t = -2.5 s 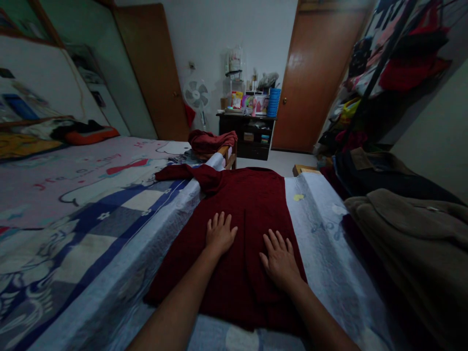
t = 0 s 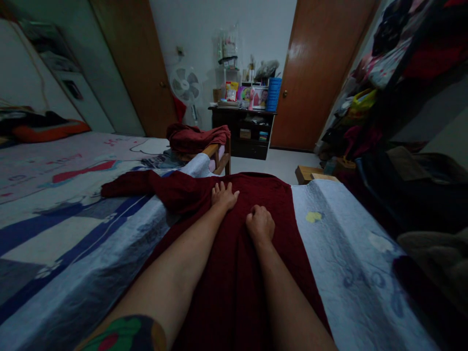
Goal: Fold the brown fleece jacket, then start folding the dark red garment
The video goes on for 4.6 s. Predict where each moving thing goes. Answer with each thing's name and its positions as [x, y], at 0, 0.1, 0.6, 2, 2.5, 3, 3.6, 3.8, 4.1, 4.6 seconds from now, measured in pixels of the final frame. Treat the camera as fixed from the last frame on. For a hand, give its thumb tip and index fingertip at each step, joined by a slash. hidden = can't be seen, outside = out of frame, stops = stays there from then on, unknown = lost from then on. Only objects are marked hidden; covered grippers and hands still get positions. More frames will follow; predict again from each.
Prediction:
dark red long-sleeved garment: [235, 250] [235, 250] [239, 249] [236, 250] [235, 253] [224, 257] [227, 260] [229, 260] [233, 267] [226, 266]
left hand: [237, 191]/[230, 183] [236, 192]/[236, 184] [241, 194]/[237, 185] [236, 204]/[231, 194] [231, 215]/[225, 203] [181, 190]/[180, 181] [201, 193]/[209, 183] [215, 205]/[226, 192] [242, 239]/[254, 236] [182, 250]/[184, 228]
right hand: [254, 214]/[252, 213] [254, 214]/[252, 213] [263, 209]/[261, 203] [255, 214]/[258, 206] [255, 215]/[258, 206] [257, 212]/[260, 205] [248, 216]/[246, 210] [251, 209]/[248, 204] [247, 202]/[246, 196] [256, 205]/[254, 188]

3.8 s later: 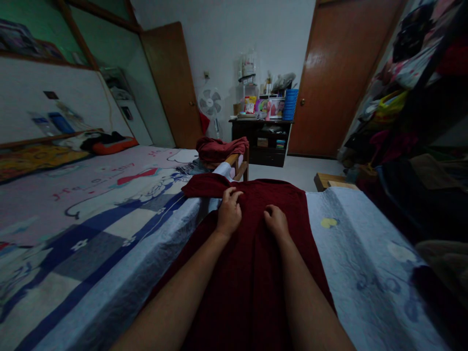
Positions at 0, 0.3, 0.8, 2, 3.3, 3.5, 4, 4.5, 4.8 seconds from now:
dark red long-sleeved garment: [247, 253] [251, 258] [245, 258] [267, 297] [279, 286] [278, 291] [281, 292] [283, 294] [286, 314]
left hand: [237, 206]/[245, 195] [259, 235]/[269, 234] [210, 241]/[211, 224] [224, 327]/[237, 282] [237, 343]/[240, 304] [237, 344]/[240, 305] [235, 341]/[240, 304] [229, 340]/[240, 304] unknown
right hand: [267, 211]/[264, 207] [263, 204]/[262, 200] [271, 207]/[270, 193] [298, 198]/[295, 186] [324, 343]/[329, 318] outside/[316, 323] outside/[236, 344] outside/[225, 350] outside

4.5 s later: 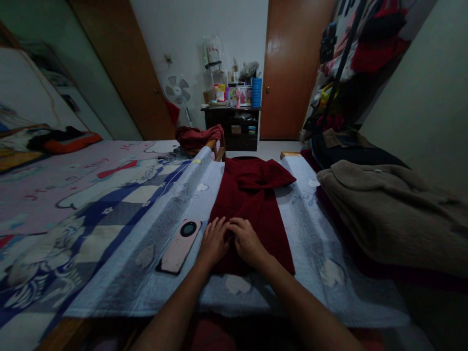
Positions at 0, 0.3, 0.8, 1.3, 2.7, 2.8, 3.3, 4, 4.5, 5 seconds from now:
right hand: [238, 236]/[224, 227] [252, 241]/[241, 232] [272, 241]/[273, 243] [255, 245]/[252, 244] [238, 271]/[233, 260] [236, 272]/[232, 261] [239, 243]/[241, 236] [243, 243]/[240, 237] [235, 249]/[239, 251] [239, 248]/[239, 243]

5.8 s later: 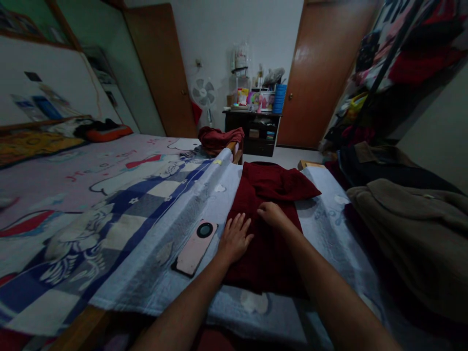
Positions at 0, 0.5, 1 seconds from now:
left hand: [251, 235]/[251, 220] [252, 237]/[250, 218] [247, 205]/[249, 203]
right hand: [259, 211]/[258, 214] [254, 200]/[254, 197] [256, 199]/[257, 200]

